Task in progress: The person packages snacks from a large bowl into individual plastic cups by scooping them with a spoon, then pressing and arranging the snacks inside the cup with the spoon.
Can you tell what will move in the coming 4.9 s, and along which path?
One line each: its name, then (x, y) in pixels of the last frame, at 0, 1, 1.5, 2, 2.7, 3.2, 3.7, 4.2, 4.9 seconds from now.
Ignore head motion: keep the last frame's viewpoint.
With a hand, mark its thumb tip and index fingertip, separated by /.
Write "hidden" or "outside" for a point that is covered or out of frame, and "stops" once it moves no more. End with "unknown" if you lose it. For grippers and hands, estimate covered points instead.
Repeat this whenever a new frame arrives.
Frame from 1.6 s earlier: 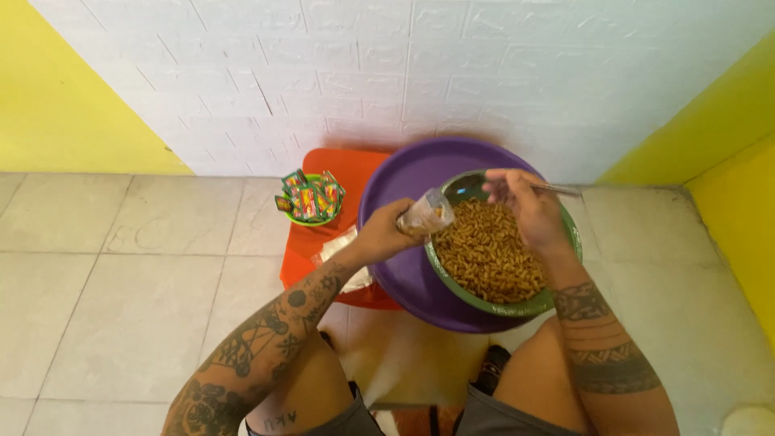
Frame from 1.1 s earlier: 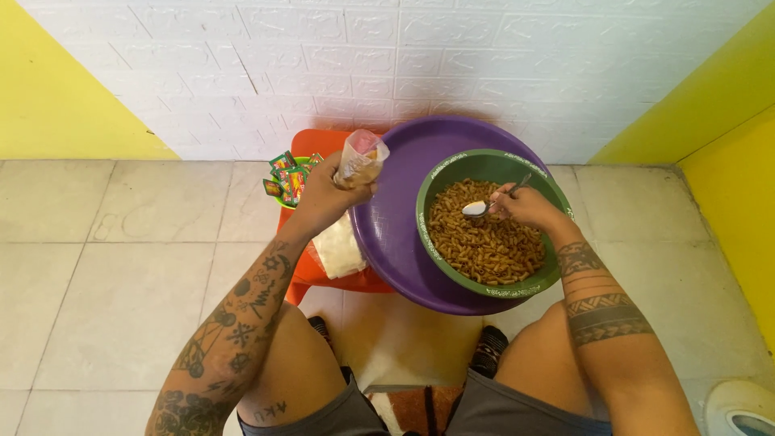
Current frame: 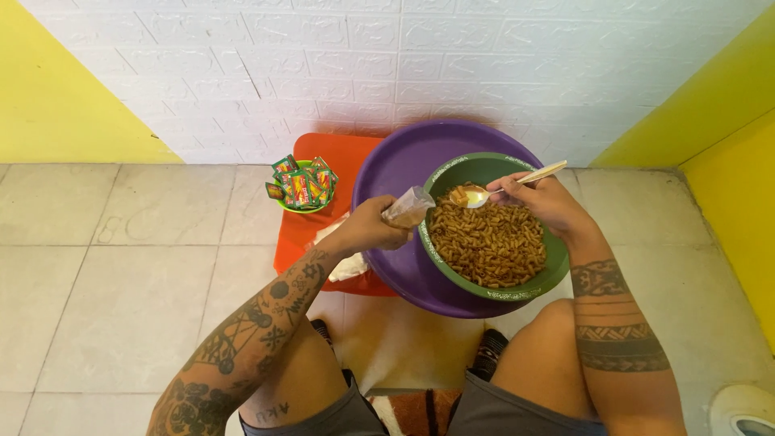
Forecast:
small clear plastic snack bag: (408, 208) (437, 214) (461, 234) (454, 246) (425, 233) (437, 213) (429, 210) (438, 163) (419, 205)
metal spoon: (511, 185) (489, 207) (520, 225) (513, 223) (471, 209) (483, 187) (470, 185) (503, 159) (470, 178)
left hand: (411, 240)/(410, 220) (451, 237)/(447, 210) (467, 262)/(460, 229) (465, 281)/(456, 250) (444, 275)/(439, 243) (452, 241)/(449, 212) (446, 237)/(437, 212) (459, 195)/(448, 176) (424, 229)/(420, 209)
right hand: (503, 179)/(493, 186) (466, 202)/(457, 201) (502, 226)/(493, 223) (491, 226)/(481, 227) (453, 214)/(445, 217) (467, 179)/(459, 192) (455, 188)/(446, 194) (478, 157)/(463, 154) (450, 176)/(440, 184)

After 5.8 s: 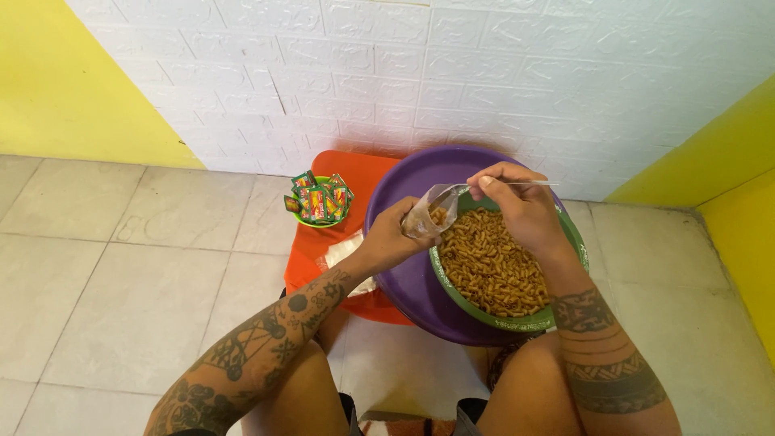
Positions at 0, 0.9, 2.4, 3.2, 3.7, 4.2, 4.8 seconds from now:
small clear plastic snack bag: (431, 213) (422, 216) (418, 230) (423, 212) (428, 215) (433, 219) (437, 233)
metal spoon: (494, 183) (521, 177) (551, 226) (463, 197) (481, 197) (491, 198) (473, 214)
left hand: (440, 241)/(434, 213) (432, 248)/(429, 219) (422, 256)/(414, 238) (438, 242)/(429, 220) (442, 243)/(433, 222) (445, 245)/(438, 219) (445, 253)/(442, 224)
right hand: (483, 179)/(472, 181) (516, 164)/(495, 176) (555, 213)/(539, 225) (452, 188)/(439, 196) (466, 194)/(454, 194) (476, 198)/(460, 200) (459, 222)/(447, 223)

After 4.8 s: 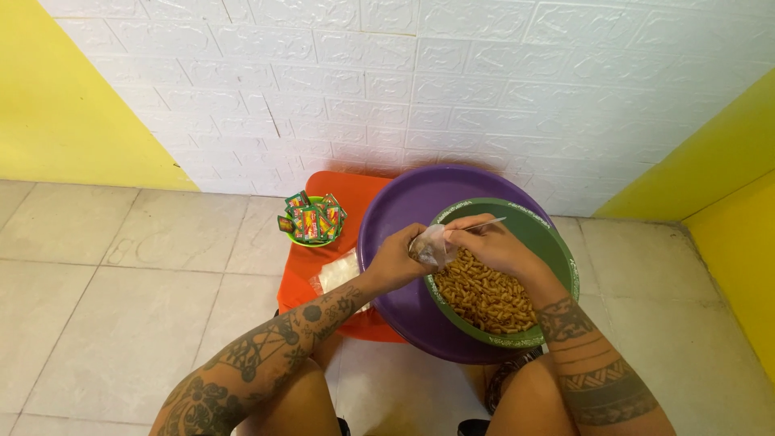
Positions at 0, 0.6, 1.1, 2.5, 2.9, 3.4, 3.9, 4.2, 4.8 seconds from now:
small clear plastic snack bag: (432, 248) (410, 224) (424, 245) (436, 247) (431, 248) (421, 246) (395, 226) (408, 230) (416, 240)
metal spoon: (466, 229) (493, 247) (505, 240) (482, 232) (477, 237) (485, 220) (495, 236) (514, 245) (517, 220)
left hand: (441, 267)/(437, 240) (437, 251)/(423, 235) (439, 280)/(427, 257) (446, 278)/(439, 256) (443, 281)/(436, 255) (431, 273)/(428, 249) (417, 253)/(405, 233) (425, 259)/(414, 242) (432, 270)/(422, 253)
right hand: (454, 237)/(442, 239) (491, 243)/(487, 249) (503, 232)/(496, 241) (467, 230)/(457, 226) (462, 242)/(453, 235) (479, 212)/(465, 215) (489, 235)/(489, 240) (512, 235)/(504, 248) (520, 206)/(504, 218)

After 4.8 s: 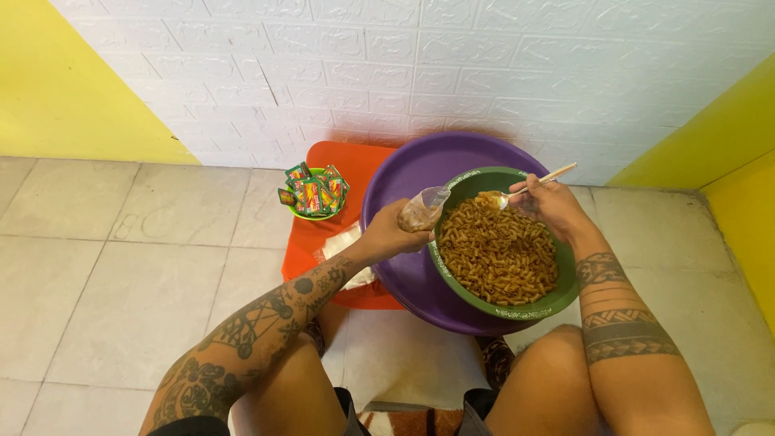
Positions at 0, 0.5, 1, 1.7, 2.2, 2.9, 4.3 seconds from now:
small clear plastic snack bag: (423, 210) (424, 213) (440, 221) (437, 213) (433, 212) (439, 211) (443, 224)
metal spoon: (528, 188) (512, 173) (470, 193) (478, 194) (479, 196) (488, 192) (486, 196)
left hand: (439, 240)/(428, 223) (436, 242)/(425, 223) (446, 250)/(437, 225) (447, 243)/(438, 219) (448, 240)/(436, 219) (448, 236)/(441, 211) (455, 250)/(451, 225)
right hand: (532, 172)/(514, 186) (519, 154)/(498, 172) (465, 181)/(457, 206) (466, 193)/(453, 197) (466, 198)/(449, 198) (473, 191)/(455, 192) (473, 200)/(463, 210)

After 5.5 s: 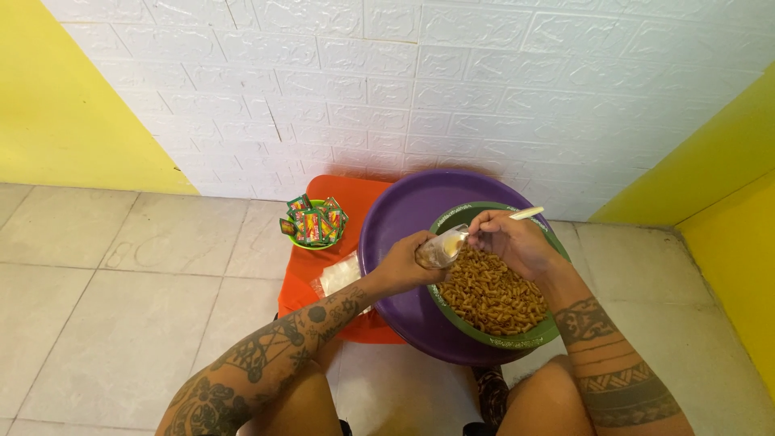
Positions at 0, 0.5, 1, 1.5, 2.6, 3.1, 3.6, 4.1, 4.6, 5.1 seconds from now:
small clear plastic snack bag: (441, 249) (441, 248) (439, 245) (440, 242) (472, 235) (443, 245) (436, 250) (437, 248) stops
metal spoon: (492, 225) (492, 225) (507, 216) (472, 215) (509, 203) (484, 215) (530, 201) (499, 206) (477, 226) (504, 203)
left hand: (450, 275)/(445, 248) (448, 271)/(445, 246) (452, 270)/(448, 244) (461, 268)/(451, 250) (380, 361)/(396, 351) (444, 243)/(444, 233) (433, 237)/(439, 241) (436, 238)/(440, 243) stops
right hand: (485, 224)/(471, 231) (484, 223)/(472, 230) (506, 206)/(486, 210) (441, 233)/(448, 237) (483, 222)/(482, 225) (452, 233)/(453, 234) (479, 225)/(494, 219) (467, 235)/(470, 233) (461, 254)/(481, 255) (470, 225)/(491, 230)

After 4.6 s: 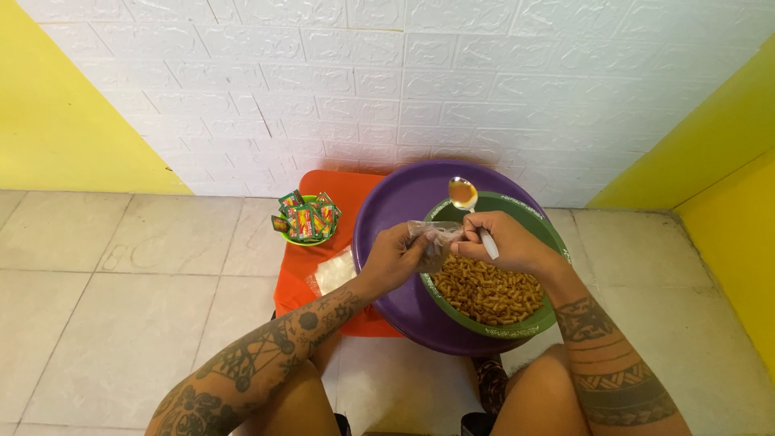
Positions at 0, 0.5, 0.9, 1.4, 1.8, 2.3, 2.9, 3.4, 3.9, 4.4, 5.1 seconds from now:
small clear plastic snack bag: (434, 243) (439, 244) (438, 245) (440, 247) (442, 242) (444, 245) (459, 271) (448, 255) (432, 242) (427, 243) (424, 243)
metal spoon: (473, 218) (501, 194) (491, 199) (478, 208) (484, 199) (482, 205) (489, 202) (512, 189) (487, 203) (483, 233) (482, 242)
left hand: (432, 235)/(436, 239) (434, 236)/(439, 236) (433, 236)/(439, 235) (434, 240)/(442, 238) (455, 265)/(437, 214) (459, 277)/(453, 231) (455, 295)/(458, 260) (453, 283)/(451, 254) (442, 276)/(433, 250) (434, 276)/(424, 255) (430, 276)/(419, 253)
right hand: (459, 247)/(479, 247) (467, 218)/(488, 222) (453, 231)/(476, 221) (451, 237)/(467, 228) (451, 233)/(473, 224) (454, 236)/(484, 223) (457, 231)/(487, 224) (475, 206)/(508, 211) (453, 233)/(473, 233) (469, 226)/(473, 253) (483, 240)/(480, 248)

